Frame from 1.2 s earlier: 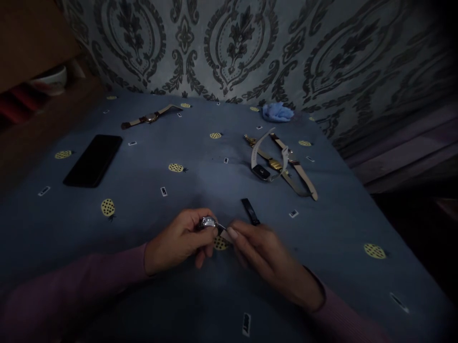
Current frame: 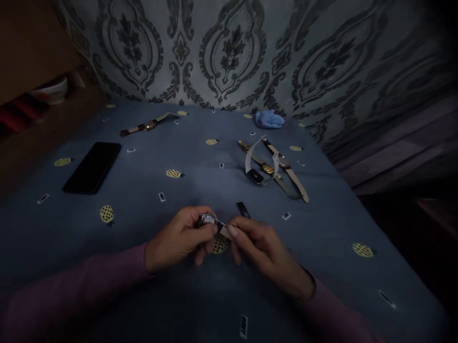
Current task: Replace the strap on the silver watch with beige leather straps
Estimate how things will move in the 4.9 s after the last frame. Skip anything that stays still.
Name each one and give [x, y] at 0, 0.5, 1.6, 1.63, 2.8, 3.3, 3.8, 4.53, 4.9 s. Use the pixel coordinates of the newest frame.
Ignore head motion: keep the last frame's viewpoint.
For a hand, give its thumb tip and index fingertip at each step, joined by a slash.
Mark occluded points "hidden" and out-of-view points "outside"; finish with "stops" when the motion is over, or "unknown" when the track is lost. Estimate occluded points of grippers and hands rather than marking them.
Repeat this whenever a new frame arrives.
silver watch with one leather strap: [208, 219] [220, 219] [219, 221] [219, 221] [216, 219] [216, 219] [217, 221] stops
thin metal pin tool: [223, 224] [238, 226] [238, 229] [238, 229] [233, 226] [232, 226] stops
left hand: [223, 229]/[216, 234] [236, 233]/[229, 239] [237, 234]/[229, 240] [237, 234]/[229, 239] [231, 234]/[227, 239] [231, 232]/[227, 237] [232, 232]/[228, 239] [231, 228]/[223, 243] [229, 225]/[222, 242]
right hand: [228, 227]/[232, 250] [242, 233]/[241, 254] [241, 234]/[241, 252] [241, 235]/[240, 252] [232, 236]/[235, 245] [231, 232]/[235, 243] [239, 234]/[238, 252] [234, 233]/[245, 253] [230, 233]/[242, 252]

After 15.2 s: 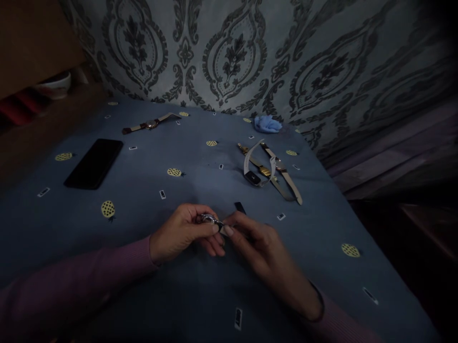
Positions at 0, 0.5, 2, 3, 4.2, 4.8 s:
silver watch with one leather strap: [210, 219] [209, 222] [215, 227] [211, 223] [208, 219] [211, 219]
right hand: [224, 228]/[227, 243] [226, 228]/[227, 246] [232, 233]/[236, 249] [227, 233]/[231, 251] [225, 226]/[222, 239] [229, 225]/[226, 238]

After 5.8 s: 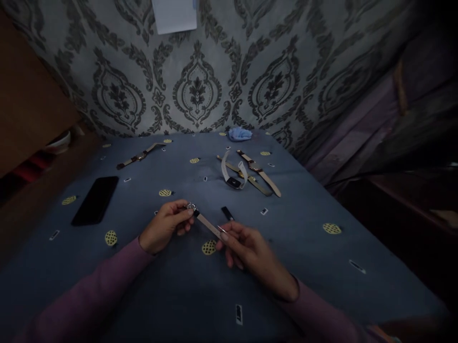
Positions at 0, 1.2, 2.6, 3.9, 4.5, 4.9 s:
silver watch with one leather strap: [192, 208] [201, 225] [201, 225] [202, 225] [205, 230] [203, 217]
thin metal pin tool: [223, 230] hidden [233, 211] [223, 211] hidden hidden
left hand: [199, 210]/[193, 215] [195, 221]/[193, 220] [201, 209]/[205, 212] [201, 230]/[198, 229] [198, 227]/[202, 225] [203, 217]/[200, 226]
right hand: [218, 231]/[216, 235] [231, 218]/[231, 220] [225, 213]/[232, 221] [216, 213]/[222, 219] [222, 213]/[226, 219] [222, 213]/[228, 219]

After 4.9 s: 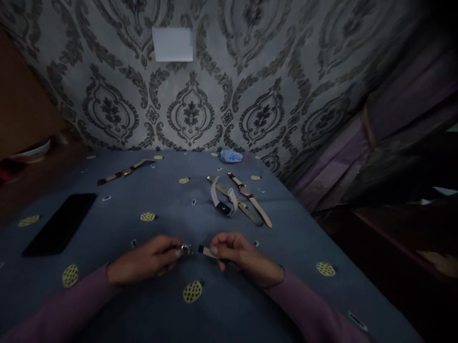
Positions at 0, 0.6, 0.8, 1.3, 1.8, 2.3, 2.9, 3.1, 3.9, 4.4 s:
silver watch with one leather strap: [185, 250] [186, 257] [185, 257] [185, 257] [185, 258] [183, 260] stops
black and beige leather strap piece: [208, 252] [202, 255] [201, 257] [200, 257] [199, 258] [201, 264] [197, 263] stops
thin metal pin tool: hidden [206, 251] [204, 252] [205, 252] [204, 253] [207, 258] [201, 259] stops
left hand: [186, 251]/[182, 260] [191, 256]/[183, 267] [191, 256]/[183, 270] [193, 256]/[181, 271] [189, 262]/[181, 271] [179, 267]/[177, 264] [182, 265]/[185, 257] [180, 264]/[184, 257] [181, 264]/[182, 261] [182, 263]/[182, 261]
right hand: [207, 248]/[213, 254] [201, 253]/[207, 259] [199, 256]/[207, 261] [199, 253]/[207, 261] [198, 255]/[206, 263] [200, 261]/[208, 270] [193, 262]/[204, 271] [193, 261]/[204, 271] [197, 260]/[205, 274] [198, 263]/[204, 277]

